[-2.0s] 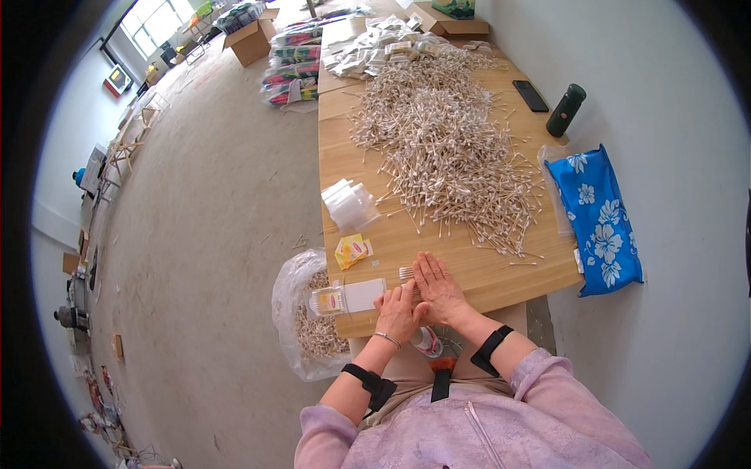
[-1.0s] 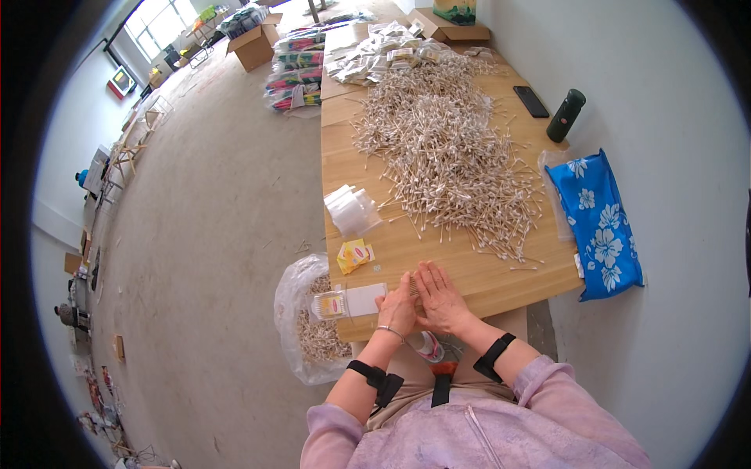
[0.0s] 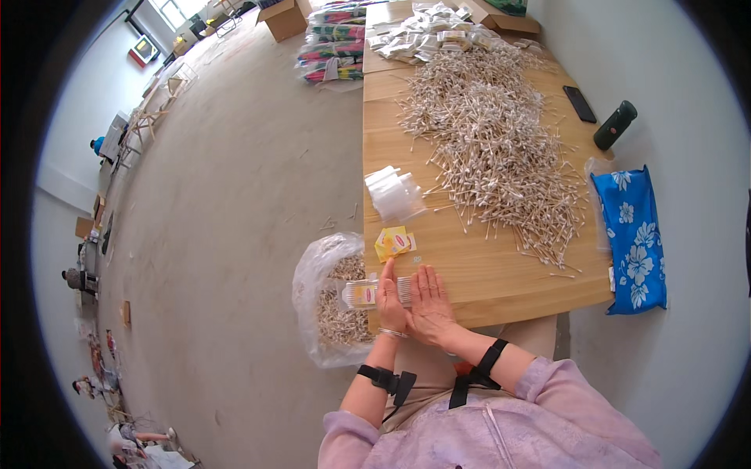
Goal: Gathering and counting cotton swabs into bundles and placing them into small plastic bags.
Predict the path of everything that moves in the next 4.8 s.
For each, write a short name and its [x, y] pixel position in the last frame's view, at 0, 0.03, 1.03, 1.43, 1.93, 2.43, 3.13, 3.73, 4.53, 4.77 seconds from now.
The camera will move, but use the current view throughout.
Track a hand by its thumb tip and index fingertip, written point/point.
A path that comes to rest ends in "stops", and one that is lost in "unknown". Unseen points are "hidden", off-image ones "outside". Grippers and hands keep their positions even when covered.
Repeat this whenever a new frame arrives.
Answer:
bundle of cotton swabs: [407, 291] [407, 291] [398, 291] [393, 290] [384, 292] [384, 291] [384, 290] [383, 291] [370, 292] hidden
left hand: [394, 278]/[384, 261] [393, 278]/[384, 261] [347, 281]/[332, 268] [356, 276]/[363, 286] [356, 276]/[362, 287] [357, 276]/[363, 287] [358, 274]/[360, 286] [341, 275]/[360, 263] [351, 274]/[362, 264] [345, 273]/[344, 265]
right hand: [404, 308]/[417, 273] [404, 308]/[417, 273] [395, 311]/[411, 272] [388, 312]/[405, 272] [375, 319]/[392, 279] [379, 312]/[394, 276] [386, 308]/[397, 273] [393, 280]/[397, 256] [369, 283]/[369, 262] [455, 261]/[467, 241]

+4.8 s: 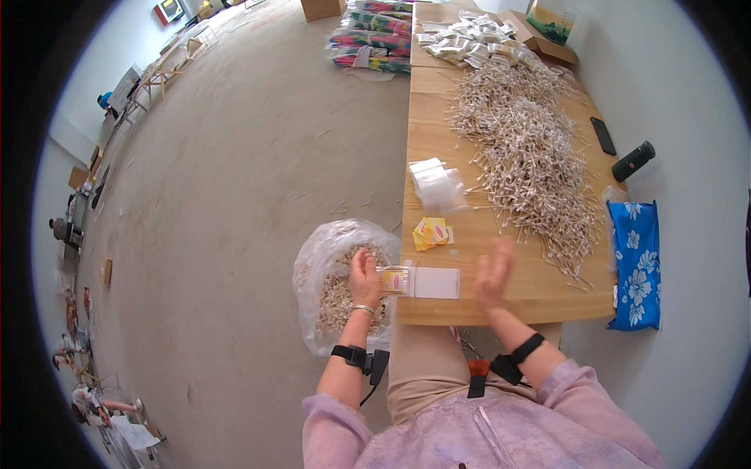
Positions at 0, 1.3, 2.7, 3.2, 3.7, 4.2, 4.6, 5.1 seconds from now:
small bunch of cotton swabs: hidden hidden [493, 247] [485, 268] [487, 273] [486, 275] [474, 277] [487, 278]
left hand: [372, 257]/[369, 249] [492, 291]/[495, 268] [483, 259]/[483, 251] [473, 275]/[475, 269] [472, 279]/[474, 275] [471, 279]/[474, 275] [460, 280]/[461, 277] [475, 285]/[477, 266]
right hand: [487, 259]/[500, 242] [508, 262]/[519, 244] [525, 263]/[532, 247] [485, 268]/[492, 249] [501, 253]/[501, 250] [494, 277]/[497, 269] [504, 273]/[505, 271] [506, 281]/[513, 271]

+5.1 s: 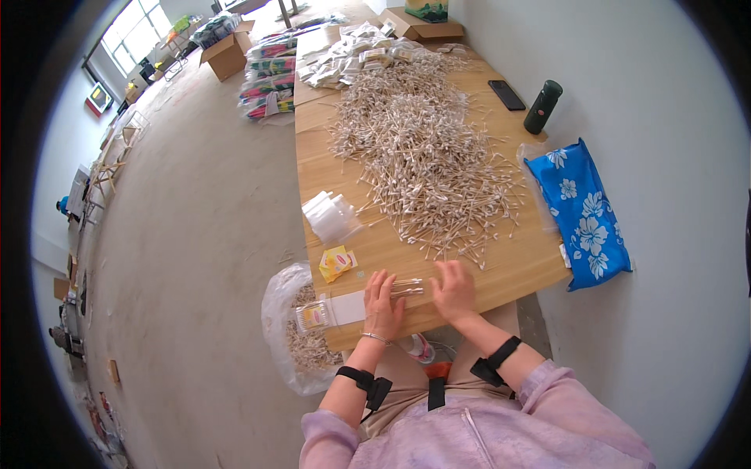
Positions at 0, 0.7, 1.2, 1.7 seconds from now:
right hand: [428, 284]/[432, 272] [414, 274]/[408, 270] [439, 257]/[438, 250] [415, 276]/[412, 273]

